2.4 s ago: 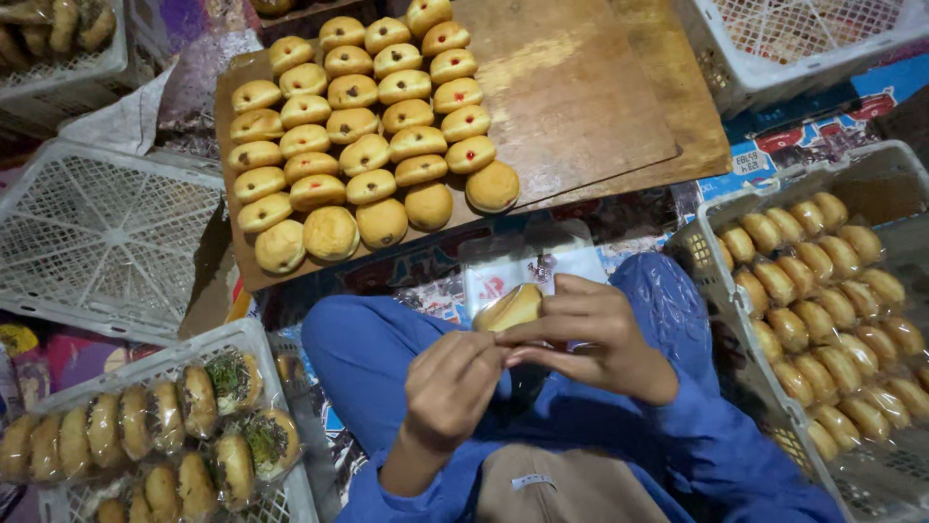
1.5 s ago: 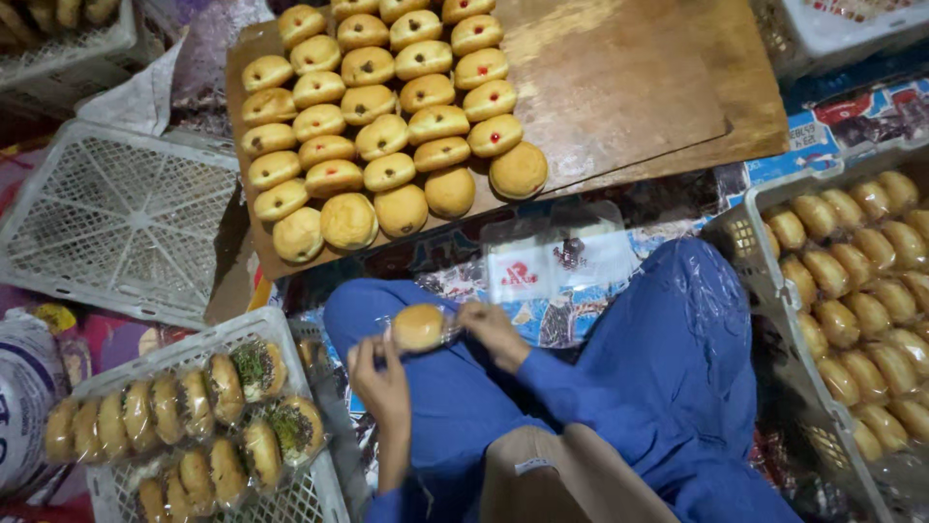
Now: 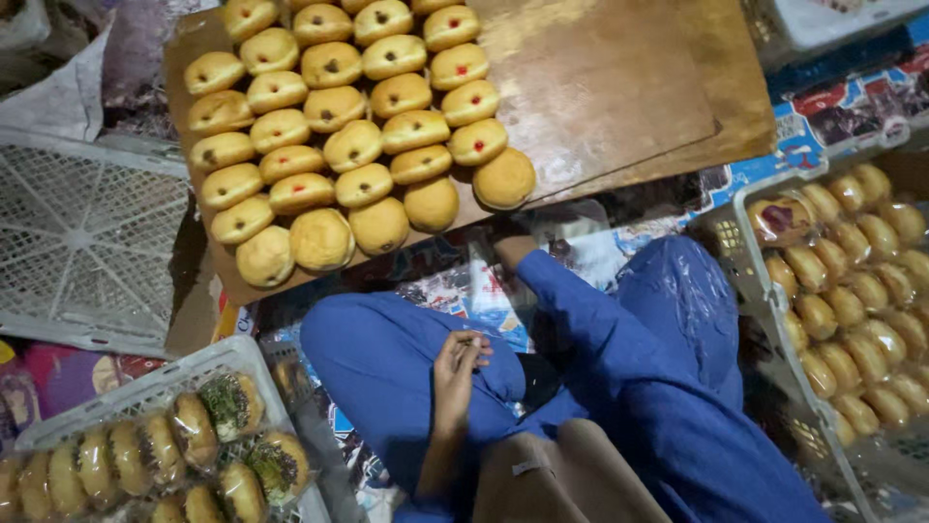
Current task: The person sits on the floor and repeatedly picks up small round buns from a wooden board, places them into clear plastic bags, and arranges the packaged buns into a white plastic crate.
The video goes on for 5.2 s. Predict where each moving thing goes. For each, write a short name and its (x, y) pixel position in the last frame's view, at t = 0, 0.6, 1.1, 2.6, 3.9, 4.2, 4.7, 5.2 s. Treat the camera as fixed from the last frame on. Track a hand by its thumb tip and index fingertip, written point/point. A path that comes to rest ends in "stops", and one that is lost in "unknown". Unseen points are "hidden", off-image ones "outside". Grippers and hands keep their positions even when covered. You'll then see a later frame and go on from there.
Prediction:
round golden bun: (504, 179) (504, 179) (505, 179) (586, 387) (418, 346) (435, 275) stops
clear plastic bag with red logo: hidden (568, 277) (403, 299) (585, 389) (418, 346) (435, 275) hidden hidden
clear plastic bag with red logo: hidden hidden hidden (504, 281) (504, 281) (499, 278) (495, 273) (422, 295)
left hand: (476, 340)/(480, 338) (582, 328)/(545, 294) (351, 292)/(377, 276) (549, 411)/(546, 402) (383, 346)/(377, 356) (408, 276)/(401, 288) (508, 256)/(507, 253) (388, 284)/(397, 275)
right hand: (499, 255)/(494, 244) (542, 307)/(542, 255) (495, 209)/(532, 162) (603, 415)/(600, 406) (458, 337)/(464, 346) (506, 261)/(510, 259) (519, 285)/(510, 271) (481, 256)/(502, 215)

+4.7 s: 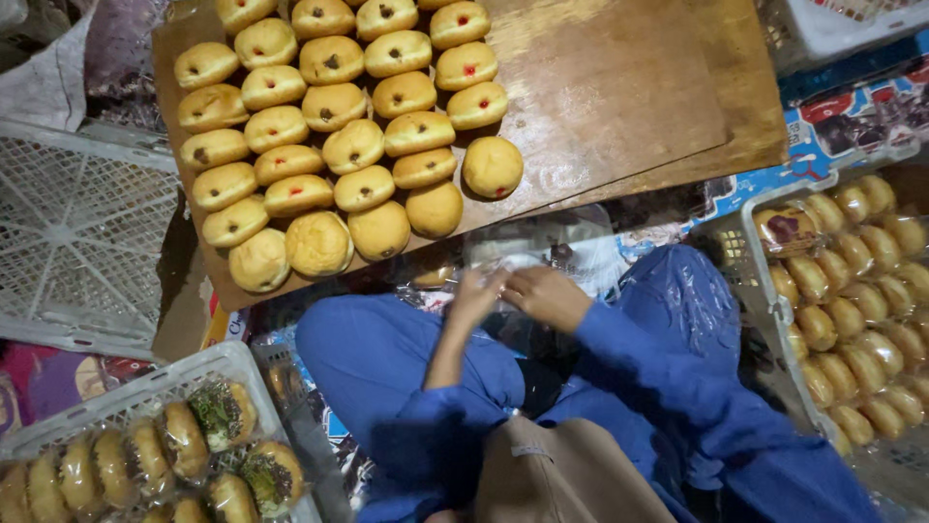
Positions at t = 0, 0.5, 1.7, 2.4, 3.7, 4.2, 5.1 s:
round golden bun with red jam: (492, 167) (492, 167) (480, 353) (490, 367) (546, 441) (509, 437) (416, 418)
clear plastic bag with red logo: (496, 283) (422, 307) (468, 347) (459, 351) (541, 418) (514, 413) (417, 410)
left hand: (510, 266)/(509, 263) (387, 295)/(396, 285) (428, 331)/(447, 290) (444, 373)/(435, 285) (524, 444)/(517, 429) (505, 478)/(503, 464) (362, 369)/(363, 373)
right hand: (520, 295)/(511, 281) (483, 269)/(506, 226) (500, 382)/(496, 326) (495, 378)/(517, 327) (592, 398)/(554, 386) (557, 395)/(545, 374) (420, 356)/(423, 356)

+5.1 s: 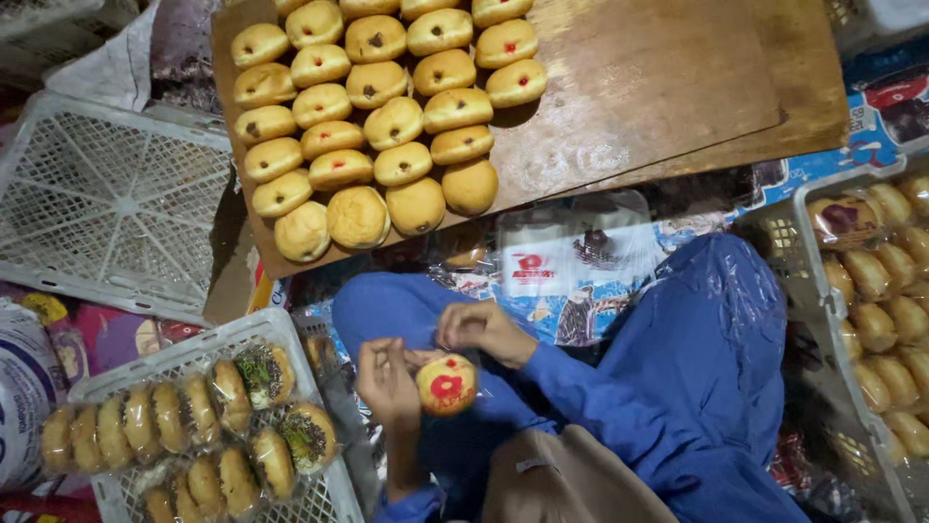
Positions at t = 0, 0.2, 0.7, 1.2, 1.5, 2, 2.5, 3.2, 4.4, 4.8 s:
round golden bun with red jam: (446, 384) (433, 339) (456, 284) (460, 262) (462, 247) stops
round golden bun with red jam: (515, 83) (515, 83) (515, 83) (515, 83) (515, 83) (510, 80) (463, 278) (607, 391) (562, 395) (547, 372)
clear plastic bag with red logo: (446, 378) (431, 323) (459, 287) hidden hidden hidden hidden hidden hidden hidden
clear plastic bag with red logo: (531, 266) (531, 266) (528, 271) (529, 262) (592, 269) (397, 267) (460, 279) (619, 410) (575, 422) (557, 393)
left hand: (394, 336)/(394, 340) (383, 296)/(385, 304) (425, 283)/(419, 295) (505, 255)/(473, 232) (610, 317)/(621, 291) (345, 269)/(370, 252) (420, 287)/(431, 239) (577, 398)/(575, 369) (561, 448)/(564, 426) (556, 418)/(552, 412)
right hand: (451, 327)/(453, 327) (458, 264)/(455, 272) (524, 265)/(532, 261) (538, 265)/(538, 256) (573, 288)/(567, 246) (494, 94)/(535, 64) (486, 314)/(488, 254) (644, 392)/(618, 383) (597, 453)/(580, 425) (586, 405)/(575, 390)

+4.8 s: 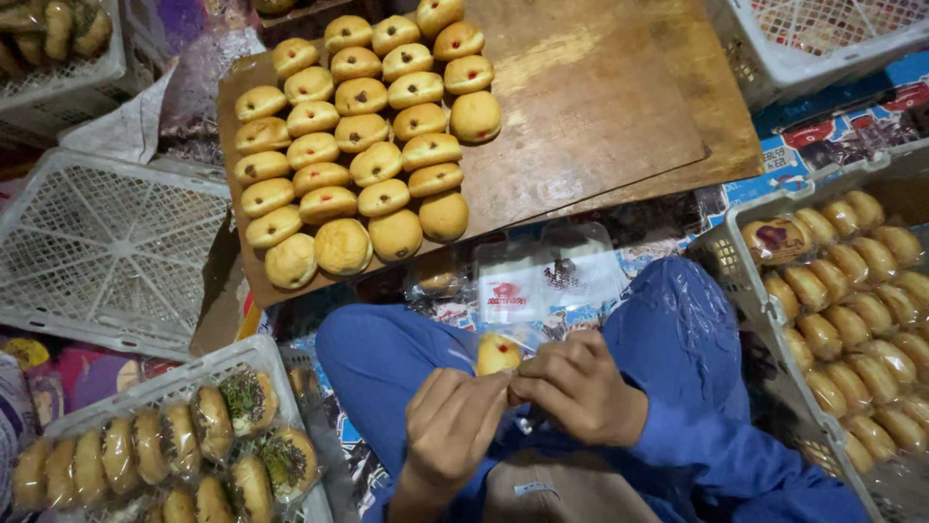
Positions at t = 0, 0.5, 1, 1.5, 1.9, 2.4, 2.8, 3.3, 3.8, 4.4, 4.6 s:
round golden bun: (437, 276) (437, 276) (437, 276) (437, 276) (437, 276) (459, 289) (480, 295) (717, 361) (893, 394) (901, 427) (864, 439)
round golden bun with red jam: (436, 264) hidden hidden hidden hidden hidden (442, 291) (676, 388) (842, 365) (827, 377) (827, 377)
round golden bun with red jam: (498, 356) (461, 434) (428, 382) (400, 329) (495, 370) (881, 354) (785, 294) stops
clear plastic bag with red logo: (501, 366) (458, 426) (419, 365) (395, 325) (495, 358) (921, 345) (882, 294) hidden hidden hidden hidden
left hand: (505, 392)/(498, 384) (412, 379)/(412, 378) (371, 324)/(376, 334) (357, 345)/(354, 348) (449, 348)/(442, 346) (468, 305)/(444, 295) (530, 331)/(523, 308) (726, 378)/(743, 337) (728, 400)/(741, 388) (539, 294)/(535, 276) (586, 357)/(579, 338)
right hand: (543, 396)/(530, 380) (509, 411)/(490, 372) (451, 307)/(449, 311) (429, 327)/(429, 334) (506, 384)/(507, 339) (897, 333)/outside (813, 319)/(850, 290) (757, 416)/(802, 344) (885, 383)/outside (922, 402)/outside (775, 291)/(794, 269)

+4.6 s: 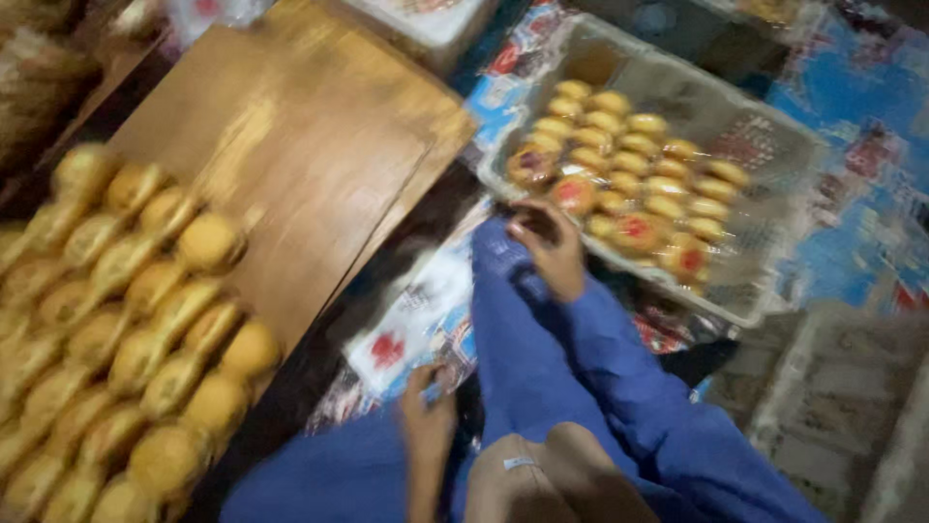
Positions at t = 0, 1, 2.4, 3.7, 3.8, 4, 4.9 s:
round golden bun with red jam: (211, 241) (211, 241) (211, 241) (339, 411) (346, 406) (418, 440) outside
clear plastic bag with red logo: (386, 350) (386, 350) (363, 314) (332, 416) (346, 410) (422, 438) (341, 504)
left hand: (442, 375)/(428, 363) (366, 387)/(322, 385) (324, 427)/(262, 392) (297, 478)/(240, 456) (303, 473)/(247, 459) (367, 442)/(347, 440) outside
right hand: (524, 227)/(524, 202) (375, 327)/(364, 318) (341, 387)/(303, 353) (321, 444)/(294, 433) (332, 441)/(303, 435) (405, 407)/(368, 402) (455, 328)/(430, 296)

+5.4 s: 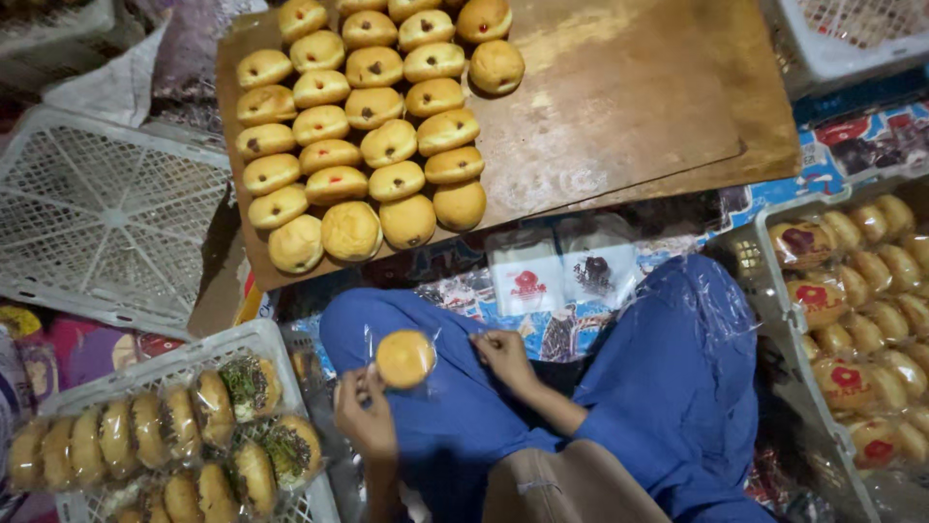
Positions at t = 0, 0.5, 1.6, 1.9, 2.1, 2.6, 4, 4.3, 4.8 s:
round golden bun with red jam: (405, 359) (470, 346) (470, 267) (468, 275) stops
round golden bun with red jam: (496, 67) (496, 67) (496, 67) (496, 67) (496, 67) (514, 89) (607, 408) (548, 449) (421, 326)
clear plastic bag with red logo: (405, 359) (468, 339) (470, 267) hidden hidden hidden hidden hidden hidden
clear plastic bag with red logo: (527, 283) (527, 283) (525, 282) (570, 257) (508, 275) (395, 257) (604, 413) (554, 444) (425, 330)
left hand: (373, 363)/(372, 368) (433, 298)/(430, 302) (483, 267)/(461, 258) (582, 312)/(581, 280) (482, 273)/(477, 234) (347, 261)/(375, 241) (594, 440)/(587, 438) (519, 470)/(521, 463) (390, 354)/(387, 357)
right hand: (471, 336)/(480, 351) (487, 314)/(491, 310) (522, 284)/(530, 280) (559, 297)/(552, 250) (523, 355)/(498, 280) (503, 119)/(530, 78) (601, 446)/(601, 436) (647, 339)/(646, 318) (479, 321)/(484, 327)

